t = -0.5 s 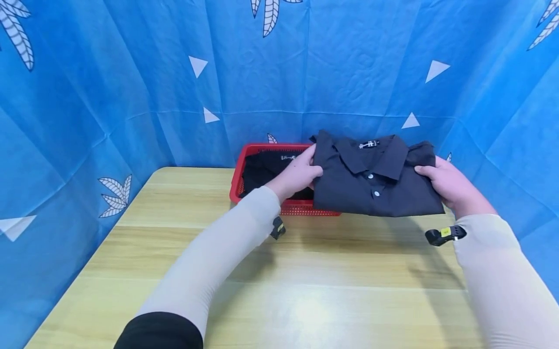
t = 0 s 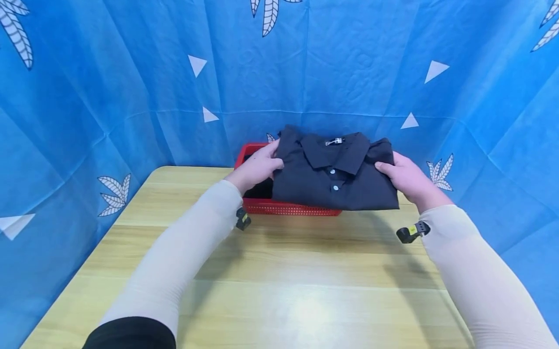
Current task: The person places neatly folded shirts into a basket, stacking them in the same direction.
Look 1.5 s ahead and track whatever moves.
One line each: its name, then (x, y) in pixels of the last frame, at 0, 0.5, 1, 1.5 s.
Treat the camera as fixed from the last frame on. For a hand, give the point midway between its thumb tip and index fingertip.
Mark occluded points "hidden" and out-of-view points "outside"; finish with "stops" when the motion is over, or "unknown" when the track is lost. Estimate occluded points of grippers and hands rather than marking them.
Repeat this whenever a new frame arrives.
folded dark gray polo shirt: (335, 174) (307, 165) (297, 165) hidden
left hand: (284, 148) (257, 142) (249, 141) unknown
right hand: (373, 158) (344, 150) (332, 151) unknown

